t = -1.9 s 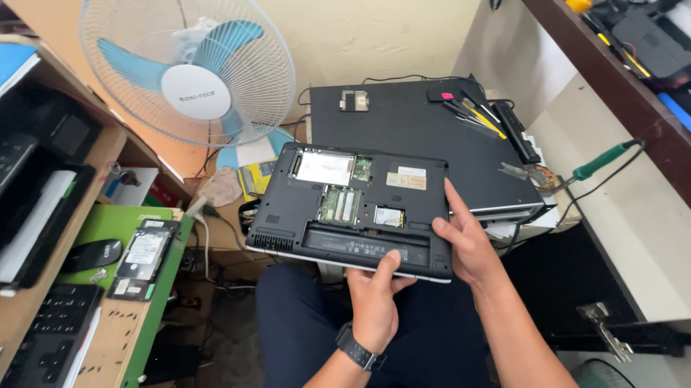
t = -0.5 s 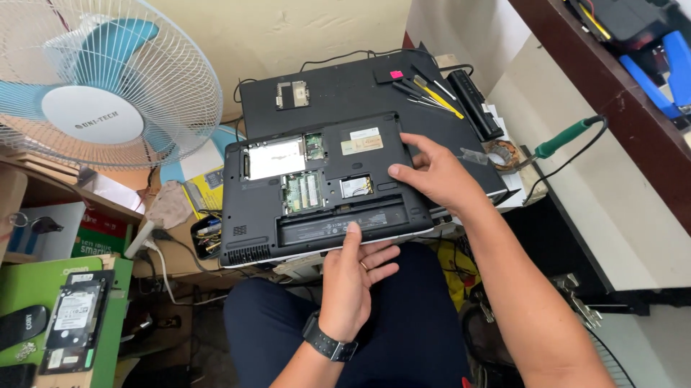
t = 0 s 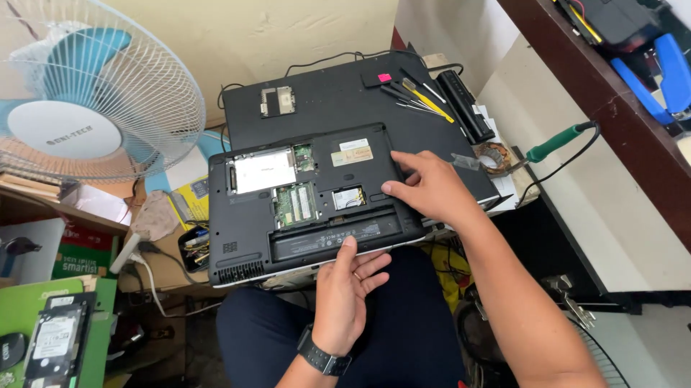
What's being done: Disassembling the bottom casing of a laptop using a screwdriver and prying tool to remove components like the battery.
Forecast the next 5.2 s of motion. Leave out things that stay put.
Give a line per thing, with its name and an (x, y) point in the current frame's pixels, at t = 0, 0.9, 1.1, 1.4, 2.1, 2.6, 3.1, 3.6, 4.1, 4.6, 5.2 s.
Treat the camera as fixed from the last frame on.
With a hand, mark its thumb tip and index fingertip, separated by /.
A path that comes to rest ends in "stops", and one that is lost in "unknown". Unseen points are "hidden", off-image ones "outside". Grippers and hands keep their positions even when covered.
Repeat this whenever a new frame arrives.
black screwdriver with thick silver shaft: (423, 85) (423, 85) (430, 81) (457, 103) (450, 199) (438, 211) (436, 199) (443, 199) (435, 196) stops
left hand: (350, 238)/(375, 248) (395, 243)/(390, 241) (385, 252)/(384, 231) (384, 249)/(385, 242) (390, 250)/(388, 244) (391, 248)/(391, 238) (395, 239)/(393, 231) stops
right hand: (385, 186)/(391, 154) (435, 86)/(425, 82) (441, 82)/(429, 74) (455, 108)/(466, 82) (436, 219)/(474, 158) (428, 229)/(441, 192) (431, 208)/(437, 185) (434, 205)/(441, 182) (432, 196)/(428, 182) (446, 197)/(430, 186) (439, 199)/(430, 184)

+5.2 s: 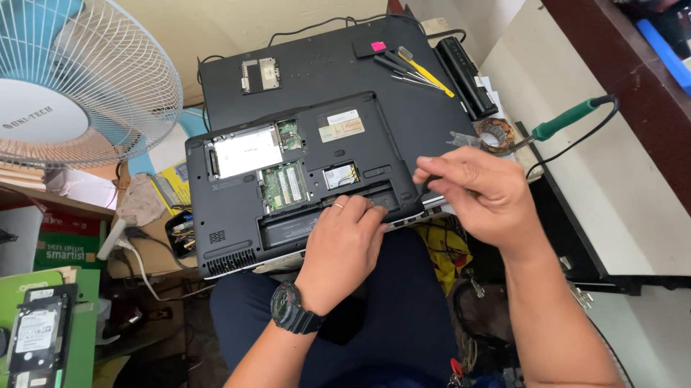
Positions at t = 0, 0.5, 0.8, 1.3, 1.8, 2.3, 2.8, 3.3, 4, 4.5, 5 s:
left hand: (383, 225)/(381, 214) (382, 228)/(380, 215) (419, 202)/(430, 184) (434, 192)/(429, 186) (435, 192)/(415, 194) (433, 194)/(427, 187) (440, 193)/(420, 191) (430, 197)/(429, 184) (433, 202)/(435, 187) (432, 193)/(420, 188) (403, 233)/(396, 188)
right hand: (431, 180)/(421, 165) (425, 189)/(424, 164) (421, 175)/(422, 155) (429, 193)/(424, 163) (426, 180)/(423, 159) (428, 171)/(422, 153) (430, 172)/(415, 155) (427, 174)/(424, 154) (425, 179)/(427, 163) (420, 193)/(438, 126) (414, 192)/(415, 175)

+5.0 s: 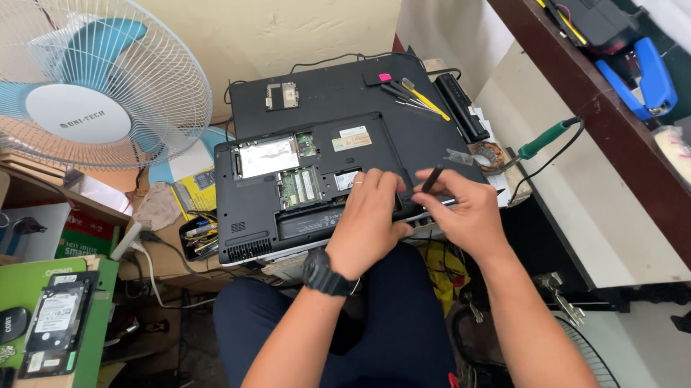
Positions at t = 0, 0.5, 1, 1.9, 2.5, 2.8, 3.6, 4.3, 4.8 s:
black screwdriver with thick silver shaft: (426, 186) (423, 172) (422, 159) (422, 157) (442, 137) (443, 142) (421, 168) stops
left hand: (404, 234)/(399, 192) (399, 215)/(391, 205) (399, 203)/(390, 192) (398, 202)/(391, 190) (399, 201)/(391, 189) (399, 203)/(390, 192) (396, 212)/(389, 202) stops
right hand: (415, 195)/(416, 179) (407, 181)/(413, 171) (415, 172)/(408, 154) (415, 173)/(409, 146) (422, 158)/(425, 132) (423, 161)/(429, 138) (411, 180)/(411, 162) stops

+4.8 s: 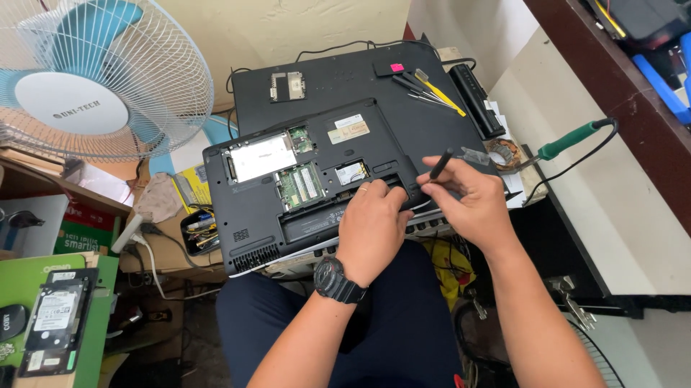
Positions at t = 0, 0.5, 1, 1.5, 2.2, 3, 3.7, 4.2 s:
black screwdriver with thick silver shaft: (436, 170) (436, 171) (436, 171) (436, 170) (463, 151) (426, 144) (443, 138) (442, 141)
left hand: (406, 214)/(399, 204) (406, 215)/(399, 205) (406, 215)/(399, 205) (406, 214)/(400, 204) (406, 216)/(399, 205) (406, 215)/(398, 203) (385, 208)/(373, 190) (231, 198)/(220, 206)
right hand: (427, 186)/(425, 163) (427, 184)/(421, 163) (415, 188)/(418, 167) (422, 184)/(425, 164) (440, 172)/(445, 147) (437, 160)/(434, 142) (452, 149)/(451, 139) (419, 171)/(412, 168)

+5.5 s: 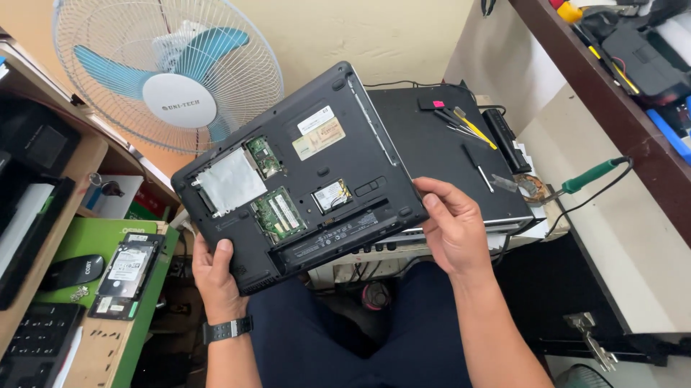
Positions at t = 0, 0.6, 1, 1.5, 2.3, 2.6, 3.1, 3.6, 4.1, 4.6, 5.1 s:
laptop with black underside and white lid: (298, 181) (298, 179) (304, 139) (431, 208) (465, 225) (497, 232) (493, 199) (374, 129) (340, 152) (346, 150) (351, 162)
left hand: (225, 237)/(214, 222) (238, 253)/(216, 216) (289, 239)/(220, 206) (386, 266)/(398, 259) (424, 288)/(434, 278) (447, 292)/(455, 286) (431, 263)/(447, 254) (347, 209)/(321, 188) (285, 179)/(272, 168) (284, 177)/(277, 164) (290, 178)/(282, 171)
right hand: (430, 199)/(422, 180) (434, 184)/(428, 170) (423, 113)/(420, 112) (424, 116)/(421, 116) (433, 160)/(431, 160) (441, 169)/(439, 168) (431, 114)/(430, 114) (444, 118)/(443, 119) (453, 166)/(438, 170) (451, 182)/(439, 177) (439, 195)/(445, 168)

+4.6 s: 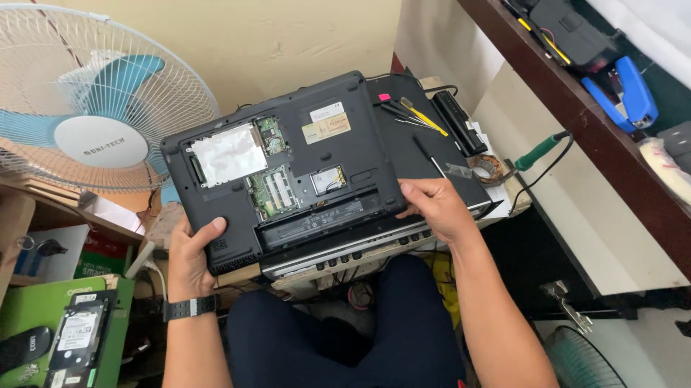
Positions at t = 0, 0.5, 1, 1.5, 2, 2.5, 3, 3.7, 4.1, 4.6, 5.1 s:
laptop with black underside and white lid: (286, 172) (294, 184) (307, 199) (304, 202) (300, 204) (300, 206) (298, 206) (296, 205) (299, 206) (285, 199) (269, 188)
black screwdriver with thin shaft: (403, 114) (403, 114) (403, 114) (403, 114) (403, 114) (403, 114) hidden hidden (373, 91) (435, 176) (409, 193)
left hand: (223, 214)/(215, 199) (230, 214)/(223, 205) (243, 214)/(240, 218) (240, 218)/(238, 222) (239, 221)/(236, 223) (235, 222)/(236, 218) (232, 221)/(233, 218) (229, 220)/(230, 216) (232, 220)/(234, 217) (228, 226)/(219, 221) (216, 230)/(201, 214)
right hand: (403, 186)/(391, 182) (392, 203)/(395, 171) (396, 199)/(401, 180) (390, 202)/(396, 184) (385, 204)/(393, 186) (395, 180)/(392, 173) (391, 104)/(389, 109) (383, 105)/(390, 105) (377, 76)/(377, 75) (446, 169)/(467, 134) (414, 197)/(432, 176)

